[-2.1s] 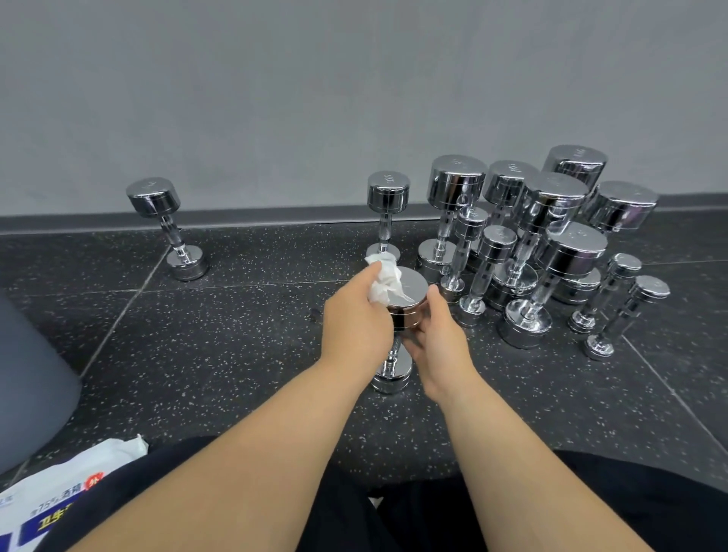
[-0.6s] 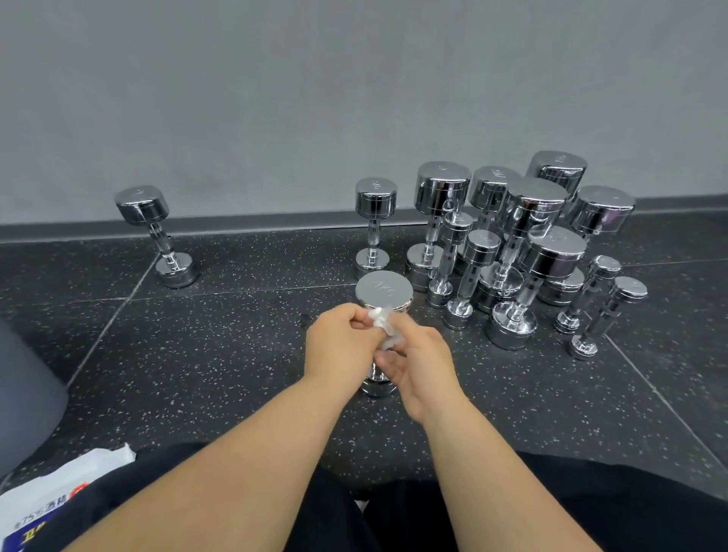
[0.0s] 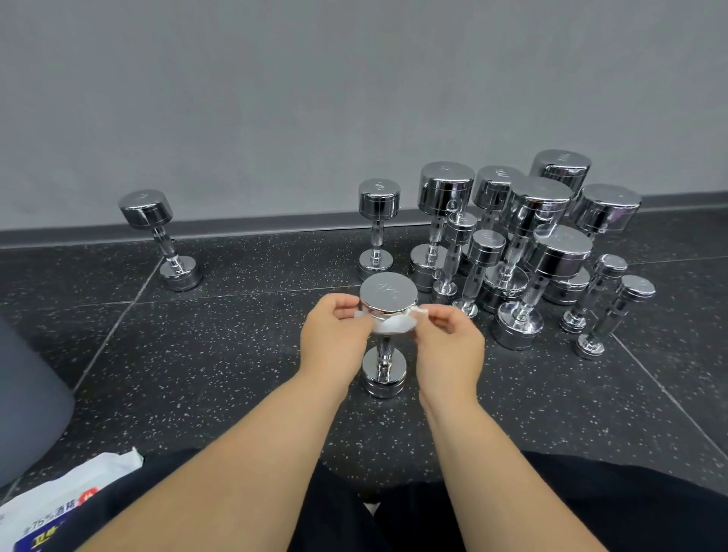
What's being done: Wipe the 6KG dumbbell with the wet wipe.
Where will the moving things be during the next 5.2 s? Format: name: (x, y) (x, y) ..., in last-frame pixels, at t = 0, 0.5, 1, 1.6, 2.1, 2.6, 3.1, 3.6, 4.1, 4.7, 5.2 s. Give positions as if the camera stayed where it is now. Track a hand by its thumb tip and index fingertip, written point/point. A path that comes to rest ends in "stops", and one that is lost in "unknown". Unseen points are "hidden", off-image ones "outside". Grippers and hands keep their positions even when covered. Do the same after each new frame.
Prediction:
white wet wipe: (394, 322) (394, 320) (396, 335) (419, 314) (421, 298) (398, 273) (364, 274) (355, 295) (370, 289) (376, 328) (411, 337)
left hand: (368, 317)/(364, 298) (368, 330)/(363, 316) (368, 315)/(368, 290) (362, 295)/(366, 276) (360, 292)/(373, 281) (363, 285)/(377, 280) (363, 278)/(367, 290) (359, 309)/(364, 319) (358, 307)/(384, 292) (385, 347)/(389, 335) (361, 315)/(371, 312)
right hand: (415, 317)/(416, 311) (399, 319)/(412, 301) (414, 328)/(401, 320) (416, 299)/(410, 290) (411, 291)/(405, 297) (409, 269)/(389, 274) (417, 244)/(392, 262) (406, 275)/(384, 285) (391, 297)/(409, 277) (382, 341)/(380, 340) (406, 320)/(397, 306)

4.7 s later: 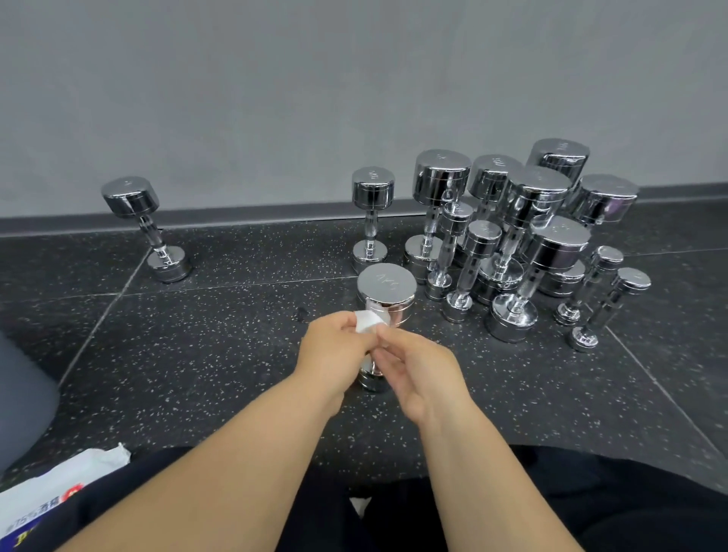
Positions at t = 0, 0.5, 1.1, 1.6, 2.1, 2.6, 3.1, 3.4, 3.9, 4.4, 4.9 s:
chrome dumbbell: (381, 326) (378, 330) (368, 322) (289, 354) (297, 346) (300, 324) (294, 319) (297, 313) (295, 304) (294, 292) (296, 280)
white wet wipe: (369, 321) (405, 330) (371, 325) (298, 336) (311, 335) (306, 318) hidden hidden hidden (304, 278) (308, 265)
left hand: (378, 340)/(382, 328) (354, 307)/(363, 304) (382, 297)/(361, 246) (249, 336)/(243, 360) (304, 334)/(313, 323) (292, 310)/(301, 305) (263, 316)/(281, 318) (277, 310)/(300, 299) (283, 299)/(307, 277) (295, 289)/(317, 266) (301, 279)/(320, 262)
right hand: (374, 334)/(373, 332) (399, 312)/(391, 298) (373, 326)/(361, 298) (305, 328)/(294, 326) (331, 328)/(329, 321) (336, 285)/(337, 298) (341, 277)/(339, 294) (340, 267)/(343, 283) (329, 275)/(324, 291) (325, 267)/(324, 276) (329, 255)/(329, 272)

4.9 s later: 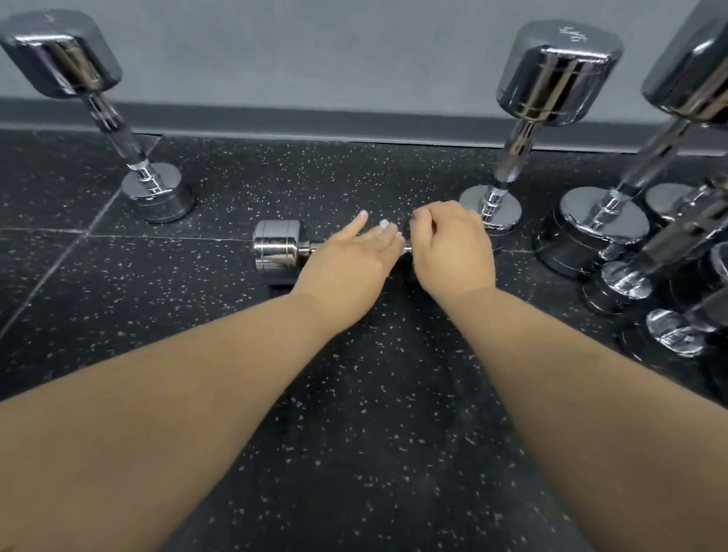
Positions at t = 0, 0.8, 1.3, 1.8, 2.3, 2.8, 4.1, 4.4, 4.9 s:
chrome dumbbell: (358, 249) (356, 296) (359, 321) (350, 312) (351, 302) (351, 295) (352, 296) (357, 322) (363, 367)
white wet wipe: (384, 225) (374, 297) (366, 346) (324, 305) (340, 295) (406, 278) (395, 266) (402, 336) (415, 311)
left hand: (369, 251)/(404, 221) (402, 310)/(383, 304) (395, 352)/(376, 347) (318, 316)/(322, 301) (326, 289)/(340, 289) (392, 288)/(397, 299) (370, 251)/(393, 241) (399, 292)/(411, 304) (398, 296)/(415, 306)
right hand: (425, 211)/(419, 241) (424, 249)/(425, 263) (430, 265)/(420, 279) (431, 253)/(418, 271) (434, 248)/(413, 261) (434, 212)/(410, 248) (463, 229)/(448, 260) (461, 268)/(455, 303) (469, 324)/(441, 362)

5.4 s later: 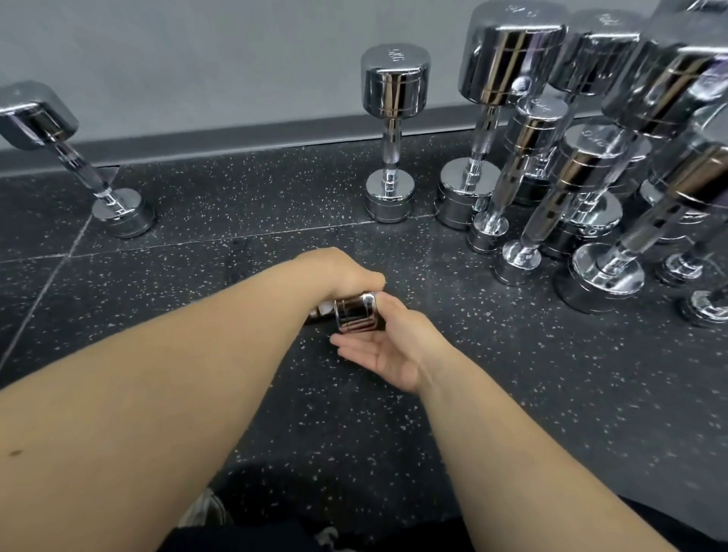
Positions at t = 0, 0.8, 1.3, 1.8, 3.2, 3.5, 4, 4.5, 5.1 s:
chrome dumbbell: (326, 311) (310, 304) (425, 338) (424, 346) (416, 324) (415, 328) (418, 330) (418, 328) (423, 332)
white wet wipe: (324, 307) (288, 303) (364, 233) (429, 256) (425, 250) (472, 271) (393, 295) (439, 279) (493, 260)
left hand: (382, 282)/(345, 292) (297, 208)/(302, 232) (365, 246)/(377, 189) (495, 308)/(441, 202) (475, 330)/(412, 237) (472, 330)/(412, 241) (443, 311)/(416, 256) (455, 320)/(414, 246) (411, 243)/(436, 233)
right hand: (372, 294)/(354, 303) (310, 224)/(311, 216) (430, 267)/(415, 246) (454, 245)/(436, 222) (447, 240)/(401, 207) (513, 274)/(447, 230) (426, 310)/(364, 270) (456, 284)/(410, 234) (477, 281)/(458, 234)

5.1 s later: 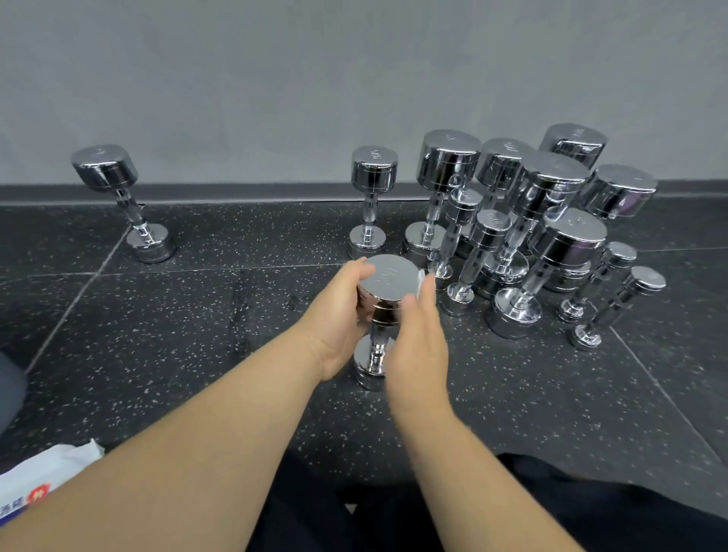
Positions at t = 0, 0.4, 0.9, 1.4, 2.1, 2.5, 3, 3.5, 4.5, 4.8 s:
white wet wipe: (421, 281) (420, 281) (409, 271) (398, 262) (360, 266) (355, 301) (368, 314) (387, 312) (418, 325) (415, 328)
left hand: (377, 270)/(393, 267) (370, 274)/(392, 279) (346, 248)/(373, 268) (387, 250)/(393, 264) (354, 289)/(352, 291) (352, 311)/(354, 332) (359, 299)/(363, 308) (384, 311)/(376, 313) (371, 277)/(367, 264) (372, 275)/(370, 264)
right hand: (408, 289)/(405, 268) (420, 272)/(399, 263) (401, 222)/(396, 258) (404, 224)/(388, 235) (422, 263)/(391, 267) (419, 290)/(418, 271) (400, 296)/(407, 284) (401, 297)/(409, 294) (414, 322)/(412, 307) (415, 325)/(413, 310)

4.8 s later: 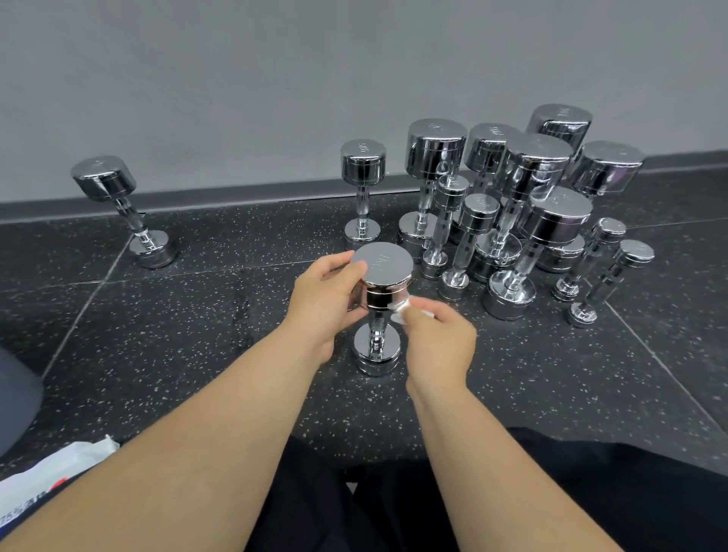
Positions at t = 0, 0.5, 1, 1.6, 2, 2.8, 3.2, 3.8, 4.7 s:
white wet wipe: (407, 311) (412, 299) (404, 314) hidden hidden (407, 295) (372, 313) (374, 315) (354, 294)
left hand: (362, 262)/(360, 252) (362, 261)/(361, 254) (364, 257)/(361, 252) (364, 256)/(362, 254) (364, 256)/(362, 255) (365, 254)/(364, 253) (366, 253)/(364, 254) (365, 265)/(374, 288) (348, 297)/(357, 267)
right hand: (407, 308)/(404, 294) (405, 314)/(403, 295) (404, 312)/(406, 306) (406, 245)/(392, 232) (404, 247)/(387, 232) (402, 308)/(407, 289) (371, 320)/(378, 313) (396, 313)/(379, 301) (408, 250)/(386, 249)

